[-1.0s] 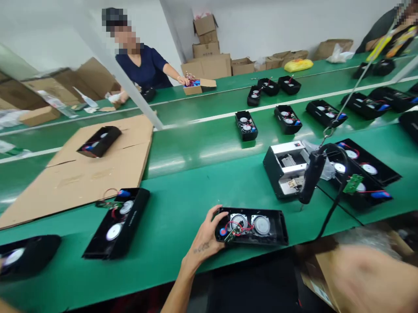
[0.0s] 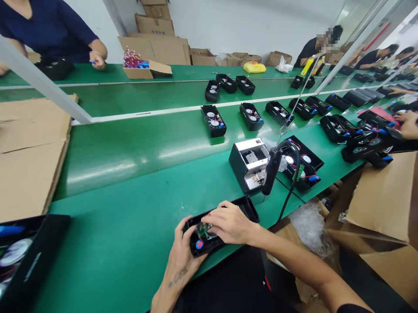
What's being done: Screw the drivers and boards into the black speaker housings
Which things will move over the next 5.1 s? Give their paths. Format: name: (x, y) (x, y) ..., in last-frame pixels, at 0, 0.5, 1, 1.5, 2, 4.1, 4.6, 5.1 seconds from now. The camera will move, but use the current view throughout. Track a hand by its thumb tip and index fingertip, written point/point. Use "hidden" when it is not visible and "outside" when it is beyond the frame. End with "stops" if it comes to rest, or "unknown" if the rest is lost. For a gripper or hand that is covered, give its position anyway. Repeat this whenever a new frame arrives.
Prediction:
black speaker housing with two drivers: (221, 225) (226, 224) (226, 225) (227, 214) (227, 210) (224, 215) stops
small green circuit board: (203, 230) (223, 237) (222, 240) (220, 228) hidden hidden hidden hidden
left hand: (205, 242)/(197, 225) (212, 247)/(214, 239) (210, 247)/(220, 240) (217, 237)/(219, 228) (219, 230)/(212, 227) (220, 235)/(221, 231) (218, 234)/(222, 228) (220, 233)/(221, 232)
right hand: (210, 225)/(204, 218) (233, 235)/(229, 240) (236, 242)/(230, 245) (229, 231)/(221, 231) (219, 226)/(212, 218) unknown

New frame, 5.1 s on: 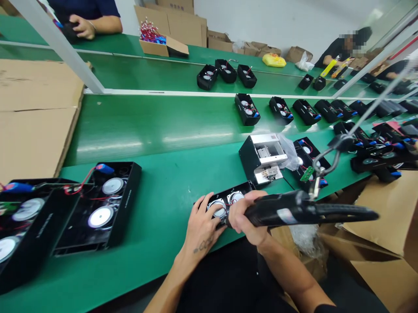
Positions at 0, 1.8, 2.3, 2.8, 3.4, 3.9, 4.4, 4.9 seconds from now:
black electric screwdriver: hidden hidden (281, 203) (305, 201) (298, 218) (340, 195) (306, 168) (291, 168)
left hand: (224, 221)/(224, 219) (224, 221)/(226, 216) (225, 223)/(224, 219) (222, 226)/(227, 227) (224, 223)/(227, 223) (227, 223)/(225, 216) (222, 219)/(218, 216) (218, 215)/(218, 217)

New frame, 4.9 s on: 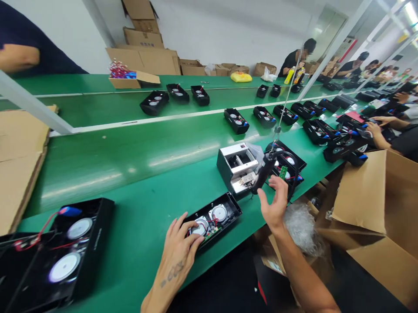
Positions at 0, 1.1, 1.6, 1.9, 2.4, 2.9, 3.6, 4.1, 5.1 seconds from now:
black electric screwdriver: (264, 171) (264, 171) (264, 171) (264, 171) (264, 171) (264, 171) (264, 171) (303, 160) (283, 164)
small green circuit board: (213, 230) (207, 234) (205, 243) (206, 242) (206, 242) (202, 228) (213, 231) stops
left hand: (199, 236)/(201, 238) (203, 242)/(199, 237) (199, 249)/(200, 242) (199, 247)/(205, 242) (202, 247)/(209, 236) (205, 240)/(205, 236) (203, 240)/(204, 241) stops
right hand: (258, 189)/(266, 178) (211, 233)/(205, 235) (217, 237)/(211, 245) (218, 235)/(213, 245) (217, 243)/(211, 247) (208, 235)/(204, 230) (261, 180)/(270, 171) (298, 149)/(294, 159) (260, 163)/(266, 159)

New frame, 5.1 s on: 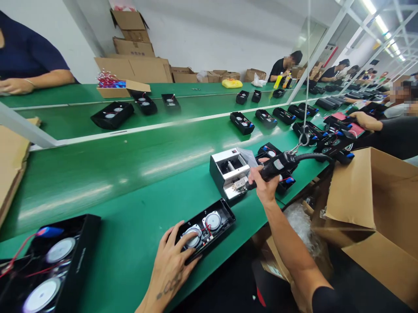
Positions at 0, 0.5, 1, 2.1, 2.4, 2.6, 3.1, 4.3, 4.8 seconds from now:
black electric screwdriver: (273, 169) (257, 184) (223, 230) (215, 241) (215, 243) (220, 224) (242, 206) (271, 189) (248, 206)
left hand: (196, 249)/(197, 251) (199, 255)/(197, 253) (200, 254)/(201, 247) (199, 253)/(204, 247) (201, 253)/(205, 245) (201, 254)/(202, 251) (200, 255)/(198, 255) stops
right hand: (250, 169)/(257, 165) (236, 194)/(241, 179) (182, 259)/(193, 235) (173, 266)/(185, 246) (175, 265)/(186, 249) (187, 246)/(195, 231) (222, 214)/(227, 203) (242, 196)/(248, 188) (216, 218)/(222, 206)

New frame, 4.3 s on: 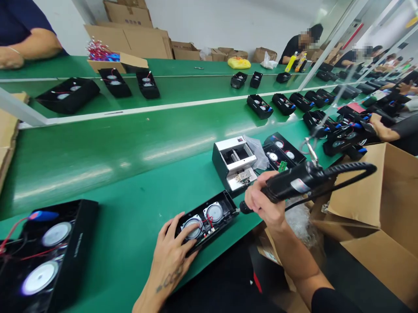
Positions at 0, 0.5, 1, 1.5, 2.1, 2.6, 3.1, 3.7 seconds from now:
black speaker housing with two drivers: (204, 222) (204, 223) (204, 224) (204, 223) (199, 228) stops
black electric screwdriver: (284, 185) (254, 201) (251, 212) (248, 223) (220, 221) (220, 221) (229, 224) (255, 234)
left hand: (196, 242)/(197, 243) (197, 242)/(198, 243) (198, 243)/(199, 242) (200, 245)/(199, 243) (196, 255)/(194, 242) (183, 261)/(181, 249) (183, 261)/(181, 249) (183, 262)/(185, 264)
right hand: (250, 192)/(257, 182) (219, 214)/(226, 200) unknown

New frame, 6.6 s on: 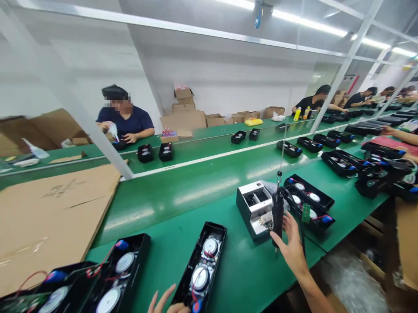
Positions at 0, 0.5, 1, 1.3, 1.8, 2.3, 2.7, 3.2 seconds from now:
black speaker housing with two drivers: (118, 278) (118, 278) (115, 295) (178, 292) (223, 276) (221, 271) (221, 270) (222, 275)
small green circuit board: hidden hidden (85, 284) (85, 284) (85, 284) (224, 293) (228, 289) (230, 282)

